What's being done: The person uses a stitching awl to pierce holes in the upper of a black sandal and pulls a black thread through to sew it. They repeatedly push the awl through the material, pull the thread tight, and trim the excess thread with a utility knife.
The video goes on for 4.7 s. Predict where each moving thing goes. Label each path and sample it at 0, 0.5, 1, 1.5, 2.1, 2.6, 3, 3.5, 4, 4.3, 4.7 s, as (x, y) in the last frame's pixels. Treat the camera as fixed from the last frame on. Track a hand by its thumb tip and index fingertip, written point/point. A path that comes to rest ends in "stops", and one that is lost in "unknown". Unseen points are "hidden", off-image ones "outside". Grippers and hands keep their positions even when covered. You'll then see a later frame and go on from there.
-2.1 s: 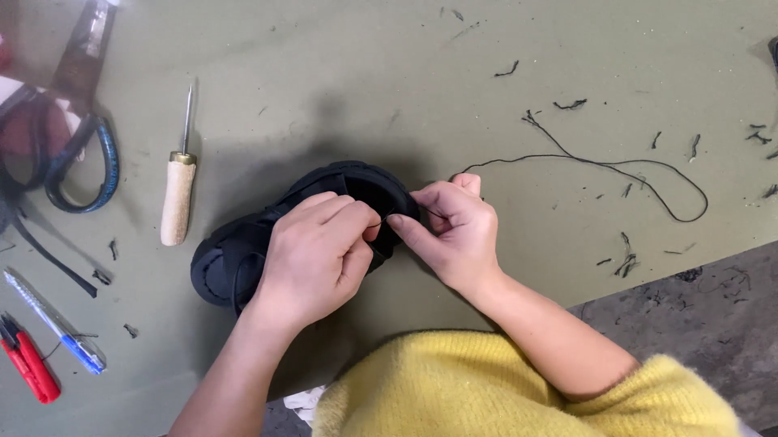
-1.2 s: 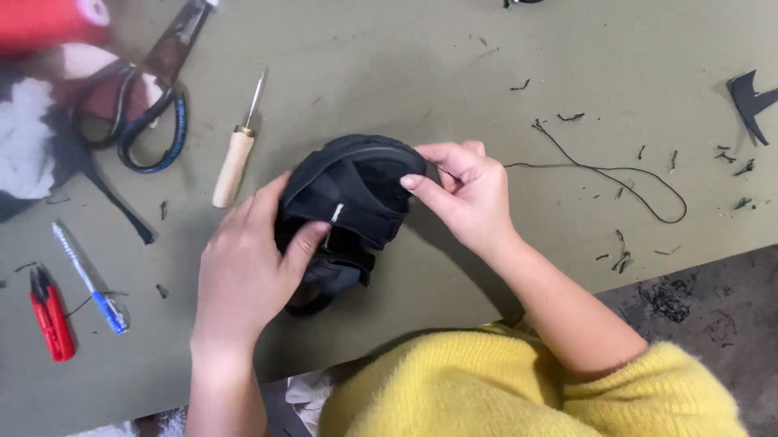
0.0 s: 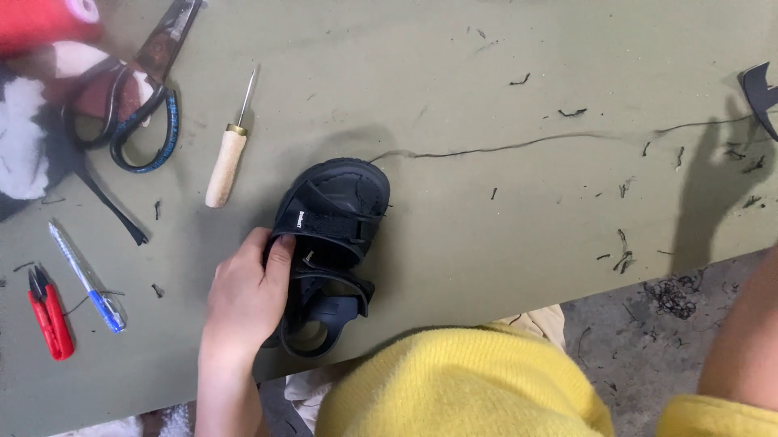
black sandal: (328, 252) (332, 256) (333, 258) (330, 262) (328, 267) (336, 264) stops
long black thread: (583, 135) (592, 148) stops
short black thread scrap: (390, 205) (388, 206) (386, 207) (409, 192) (418, 192) (419, 193) (421, 191) (422, 199) (422, 195) (425, 208) hidden
left hand: (285, 234)/(286, 255) (290, 238)/(290, 258) (289, 238)/(292, 257) (292, 240)/(290, 256) (291, 244)/(285, 245) (306, 248)/(276, 252) (301, 242)/(283, 255) (302, 241)/(283, 253) stops
right hand: (730, 115)/(718, 107) (383, 187)/(359, 176) (385, 205)/(393, 205) (419, 201)/(416, 209) (425, 196)/(419, 207) (422, 194)/(416, 203) (425, 199)/(420, 207) (422, 204)/(419, 212) (425, 200)/(424, 210) (427, 216)/(427, 224) (393, 286)/(388, 295)

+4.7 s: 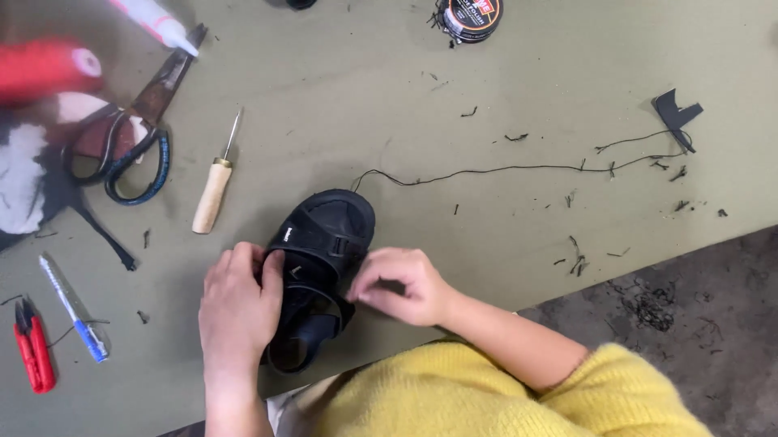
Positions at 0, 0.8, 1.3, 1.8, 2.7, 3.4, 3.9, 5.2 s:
black sandal: (312, 277) (296, 272) (296, 272) (299, 272) (312, 269) (316, 268) (319, 265) (305, 259)
wooden-handled stitching awl: (220, 171) (220, 171) (221, 174) (223, 188) (310, 252) (317, 247) (323, 240) (337, 227)
left hand: (274, 254)/(265, 268) (227, 203)/(203, 178) (222, 197)/(200, 176) (224, 212)/(214, 202) (298, 264)/(290, 232) (310, 255)/(297, 227) (313, 247)/(308, 219) (333, 230)/(325, 205)
right hand: (358, 290)/(355, 299) (369, 231)/(366, 196) (334, 269)/(346, 201) (323, 273)/(328, 214) (352, 252)/(342, 225) (354, 250)/(346, 223) (358, 249)/(349, 224) (370, 244)/(357, 219)

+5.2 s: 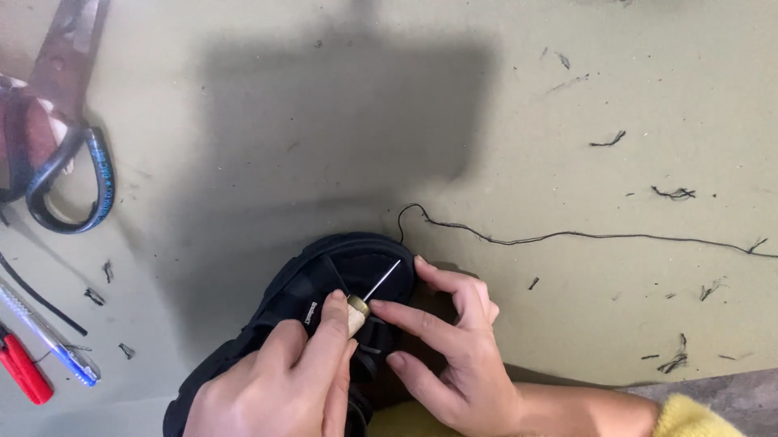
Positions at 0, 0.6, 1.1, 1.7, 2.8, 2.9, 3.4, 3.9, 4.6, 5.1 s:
black sandal: (304, 342) (307, 342) (300, 381) (295, 379) (307, 360) (310, 364) (320, 358) (324, 353) (326, 340) (323, 342)
wooden-handled stitching awl: (350, 316) (336, 320) (332, 370) (326, 375) (334, 347) (337, 353) (352, 347) (363, 340) (369, 327) (372, 327)
left hand: (343, 339)/(334, 294) (328, 348)/(325, 303) (326, 394)/(318, 354) (311, 406)/(316, 357) (324, 370)/(316, 340) (324, 369)/(332, 340) (339, 364)/(352, 329) (352, 357)/(364, 316) (326, 340)/(372, 302) (328, 343)/(377, 301)
right hand: (395, 353)/(381, 308) (388, 358)/(375, 315) (402, 344)/(435, 336) (389, 339)/(402, 308) (424, 354)/(429, 306) (420, 356)/(422, 301) (438, 353)/(424, 296) (439, 341)/(425, 290) (432, 354)/(426, 285) (430, 361)/(426, 284)

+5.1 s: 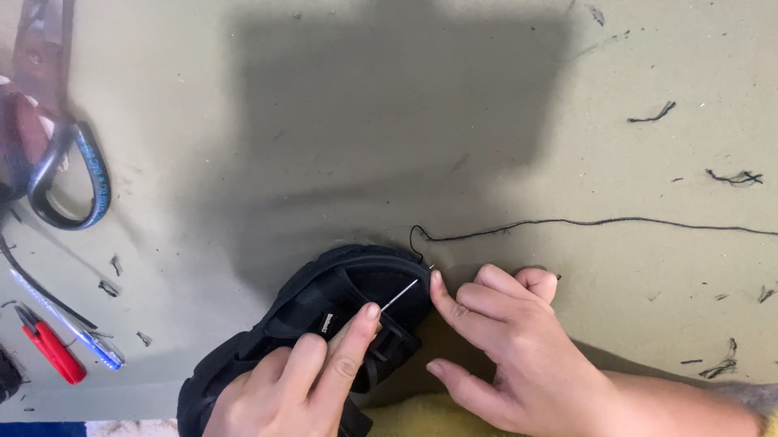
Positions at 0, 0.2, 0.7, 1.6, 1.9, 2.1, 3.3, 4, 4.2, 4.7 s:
black sandal: (308, 345) (309, 343) (312, 340) (305, 391) (302, 407) (315, 393) (315, 377) outside outside outside
wooden-handled stitching awl: (362, 328) (364, 326) (368, 322) (335, 370) (335, 407) (324, 369) (326, 331) outside (232, 431) (308, 427)
long black thread: (616, 218) (616, 218) (616, 218) (616, 218) (616, 218) (616, 218) (616, 218) (585, 229) (688, 199) (659, 271)
left hand: (315, 344)/(368, 300) (311, 346)/(369, 298) (342, 331)/(371, 294) (323, 390)/(328, 357) outside/(300, 403) (315, 398)/(293, 373) (321, 346)/(296, 351) outside outside outside/(292, 428)
right hand: (427, 365)/(423, 281) (426, 368)/(423, 281) (428, 370)/(423, 279) (436, 365)/(411, 315) (392, 365)/(408, 343) (371, 351)/(397, 324) (388, 330)/(391, 286) (577, 356)/(573, 333) outside/(774, 361) (442, 308)/(470, 333)

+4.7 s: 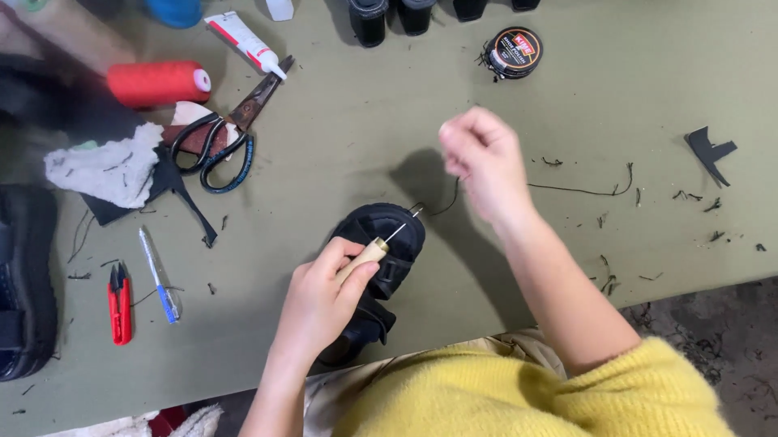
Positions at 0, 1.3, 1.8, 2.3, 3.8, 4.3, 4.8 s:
black sandal: (362, 282) (352, 272) (352, 270) (357, 269) (342, 265) (303, 252) (294, 251)
wooden-handled stitching awl: (374, 250) (350, 250) (344, 249) (350, 248) (335, 247) (283, 249) (281, 256)
long black thread: (535, 186) (455, 168) (451, 171) (451, 176) (512, 207) (481, 206) (478, 210)
left hand: (370, 267)/(362, 260) (346, 270)/(341, 261) (341, 270)/(336, 261) (345, 269)/(342, 259) (330, 269)/(326, 256) (281, 278)/(271, 264) (270, 278)/(296, 307)
right hand: (443, 127)/(453, 139) (403, 187)/(400, 185) (404, 187)/(407, 187) (404, 191)/(406, 188) (395, 185)/(381, 185) (306, 210)/(309, 180) (295, 200)/(306, 181)

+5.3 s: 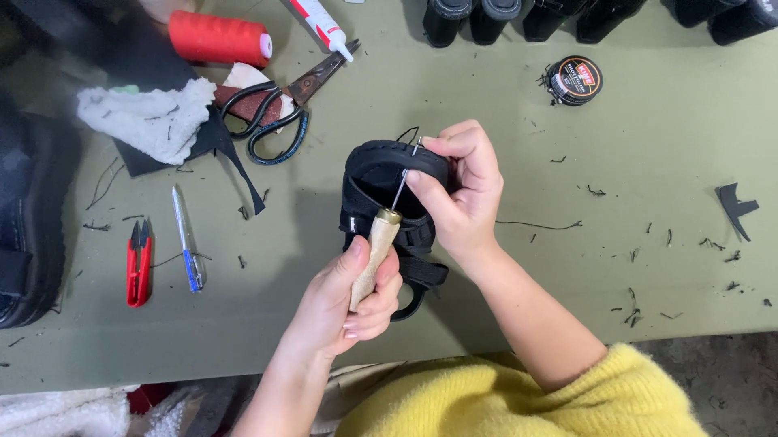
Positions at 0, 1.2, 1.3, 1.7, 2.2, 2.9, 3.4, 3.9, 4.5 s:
black sandal: (393, 226) (425, 220) (426, 220) (431, 222) (428, 224) (425, 226) (427, 227) (432, 229) (448, 236)
wooden-handled stitching awl: (384, 227) (435, 222) (436, 223) (456, 220) (443, 222) (441, 230) (454, 242) (436, 266) (424, 252)
left hand: (362, 236)/(388, 282) (437, 242)/(431, 268) (445, 247)/(420, 262) (448, 229)/(454, 264) (453, 245)/(427, 261) (445, 248)/(437, 273) (439, 246)/(453, 282) (432, 275)/(437, 313) (424, 266)/(418, 306)
right hand: (411, 169)/(429, 149) (468, 168)/(481, 158) (473, 169)/(486, 160) (477, 172)/(486, 167) (472, 173)/(479, 169) (468, 179)/(473, 174) (470, 176)/(475, 170) (475, 180)/(482, 169) (488, 194)/(494, 180)

